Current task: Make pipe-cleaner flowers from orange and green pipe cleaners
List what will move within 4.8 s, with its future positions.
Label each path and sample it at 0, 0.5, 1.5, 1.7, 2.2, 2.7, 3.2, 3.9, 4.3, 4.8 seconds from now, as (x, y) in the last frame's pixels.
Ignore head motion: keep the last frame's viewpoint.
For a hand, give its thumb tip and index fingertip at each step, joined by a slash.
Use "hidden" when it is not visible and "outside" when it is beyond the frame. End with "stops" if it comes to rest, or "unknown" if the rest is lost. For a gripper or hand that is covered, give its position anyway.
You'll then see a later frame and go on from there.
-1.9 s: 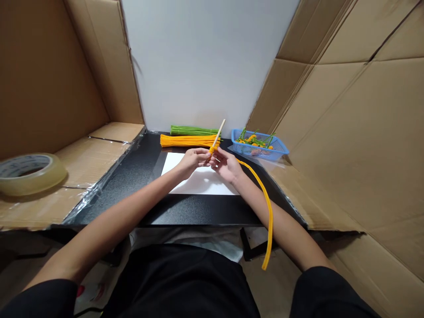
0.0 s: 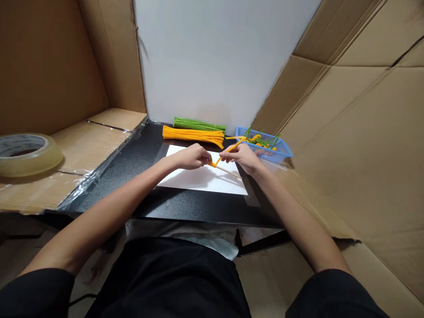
orange pipe cleaner: (232, 148) (248, 157) (253, 149) (240, 152) (245, 148) (247, 155) (246, 154) (241, 158) (243, 151) (240, 155)
thin wooden stick: (223, 170) (224, 142) (227, 144) (235, 163) (229, 160) (235, 149) (228, 161) (232, 157) (229, 162) (225, 152)
left hand: (204, 164)/(211, 167) (207, 150)/(209, 152) (207, 150)/(210, 152) (212, 159)/(217, 161) (207, 163)/(212, 164) (213, 156)/(216, 159) (205, 159)/(211, 160) (211, 155)/(216, 157) (204, 156)/(212, 160) (203, 155)/(209, 155)
right hand: (217, 154)/(221, 156) (220, 151)/(221, 151) (224, 153)/(225, 153) (225, 156)/(227, 155) (224, 154)/(228, 153) (228, 156)/(229, 155) (224, 157)/(227, 156) (225, 157)/(227, 156) (230, 154)/(235, 152) (228, 155)/(231, 154)

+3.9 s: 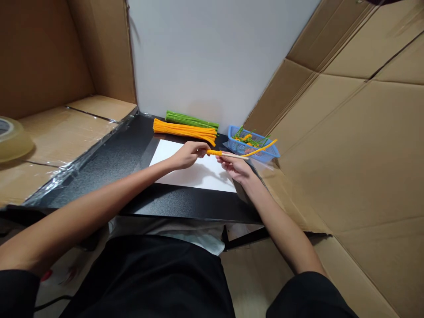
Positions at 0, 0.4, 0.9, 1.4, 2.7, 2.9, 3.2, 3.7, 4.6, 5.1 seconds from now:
orange pipe cleaner: (232, 156) (235, 149) (231, 154) (229, 156) (228, 155) (229, 162) (227, 165) (229, 154) (227, 168) (224, 166)
thin wooden stick: (224, 155) (221, 160) (216, 149) (229, 161) (233, 152) (233, 167) (228, 173) (226, 152) (226, 172) (222, 170)
left hand: (202, 151)/(208, 155) (195, 153)/(204, 157) (194, 152)/(201, 152) (205, 154)/(210, 158) (211, 156)/(212, 160) (206, 163)/(212, 168) (202, 165)/(208, 169) (203, 157)/(205, 161) (199, 162)/(209, 166) (198, 169)/(204, 169)
right hand: (217, 154)/(219, 154) (222, 152)/(226, 150) (219, 152)/(223, 152) (220, 155)/(224, 154) (229, 152)/(229, 154) (226, 151)/(227, 153) (223, 153)/(225, 154) (236, 150)/(235, 150) (227, 158)/(227, 158) (223, 157)/(225, 158)

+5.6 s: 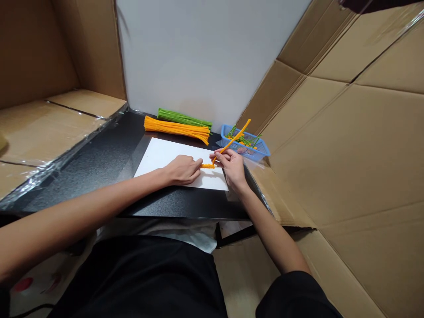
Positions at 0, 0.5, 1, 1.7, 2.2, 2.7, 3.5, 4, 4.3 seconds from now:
orange pipe cleaner: (213, 163) (211, 156) (209, 153) (208, 154) (207, 147) (206, 149) (206, 168) (206, 157) (208, 150)
thin wooden stick: (212, 166) (208, 160) (205, 159) (204, 158) (206, 146) (207, 146) (207, 171) (205, 157) (209, 149)
left hand: (200, 169)/(197, 168) (204, 162)/(198, 167) (204, 163)/(200, 164) (203, 156)/(198, 168) (202, 148)/(196, 159) (207, 146)/(197, 158) (203, 169)/(193, 171) (204, 157)/(193, 162) (207, 150)/(197, 162)
right hand: (215, 152)/(216, 152) (213, 147)/(213, 147) (210, 147)/(210, 147) (209, 148)/(209, 148) (216, 146)/(216, 147) (216, 146)/(216, 147) (207, 162)/(209, 158) (211, 156)/(212, 155) (213, 153)/(217, 152)

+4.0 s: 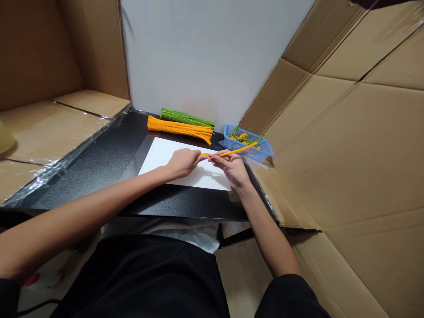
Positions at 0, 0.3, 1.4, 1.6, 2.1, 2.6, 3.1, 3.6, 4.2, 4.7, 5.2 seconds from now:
orange pipe cleaner: (209, 156) (211, 150) (208, 156) (207, 152) (209, 146) (209, 163) (207, 159) (205, 155) (208, 150) (204, 167) (204, 150)
thin wooden stick: (207, 156) (212, 149) (206, 156) (206, 152) (208, 145) (210, 164) (207, 159) (205, 155) (208, 150) (205, 168) (204, 150)
left hand: (206, 157)/(195, 161) (210, 150)/(200, 162) (204, 159)/(195, 158) (203, 154)/(193, 154) (207, 147)/(197, 155) (203, 163)/(194, 164) (202, 158)/(194, 157) (202, 157)/(193, 156) (207, 149)/(197, 160) (196, 165)/(191, 165) (203, 150)/(191, 156)
right hand: (213, 156)/(215, 155) (216, 152)/(219, 152) (212, 154)/(212, 154) (213, 153)/(212, 153) (216, 151)/(215, 151) (210, 158)/(210, 160) (211, 156)/(211, 157) (210, 156)/(208, 154) (214, 154)/(215, 152) (207, 166)/(209, 162) (209, 156)/(209, 154)

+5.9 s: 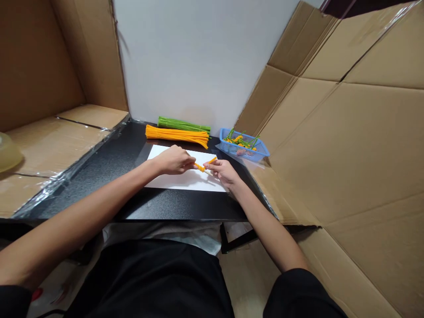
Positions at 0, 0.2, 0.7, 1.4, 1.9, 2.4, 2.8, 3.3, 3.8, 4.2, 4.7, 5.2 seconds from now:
orange pipe cleaner: (199, 168) (200, 165) (201, 155) (205, 167) (204, 161) (204, 151) (206, 161) (205, 161) (205, 162) (206, 162) (202, 166) (201, 168)
thin wooden stick: (201, 169) (200, 165) (201, 155) (205, 167) (204, 161) (204, 151) (207, 161) (205, 161) (205, 162) (206, 162) (202, 166) (200, 168)
left hand: (195, 166)/(186, 168) (194, 164)/(188, 165) (200, 155)/(189, 159) (200, 164)/(190, 165) (199, 160)/(192, 159) (202, 152)/(192, 158) (203, 161)/(188, 166) (201, 161)/(193, 161) (200, 159)/(192, 159) (201, 160)/(192, 160) (194, 161)/(190, 162) (193, 165)/(190, 165)
right hand: (203, 165)/(205, 165) (204, 162)/(204, 163) (205, 161)/(207, 160) (207, 164)/(207, 163) (209, 160)/(210, 159) (213, 156)/(215, 155) (211, 164)/(214, 162) (210, 162)/(210, 161) (210, 158)/(213, 161) (209, 162)/(212, 160) (203, 172)/(204, 175) (202, 172)/(204, 176)

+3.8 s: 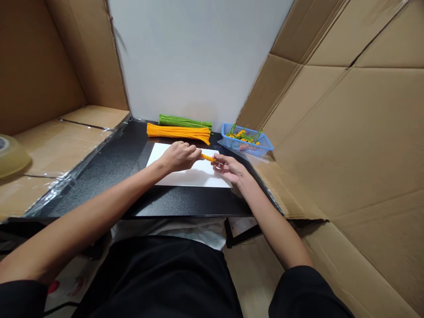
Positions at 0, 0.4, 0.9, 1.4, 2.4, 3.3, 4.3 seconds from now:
orange pipe cleaner: (207, 158) (208, 159) (204, 163) (203, 164) (208, 166) (205, 166) (213, 175)
left hand: (202, 156)/(194, 156) (203, 157)/(194, 157) (196, 158)/(192, 159) (195, 161)/(192, 162) (200, 161)/(200, 163) (200, 164)/(200, 166) (204, 164)/(205, 167)
right hand: (212, 154)/(215, 157) (211, 159)/(214, 156) (205, 168)/(207, 171) (205, 169)/(206, 173) (199, 168)/(207, 175) (203, 167)/(209, 179) (203, 170)/(209, 180)

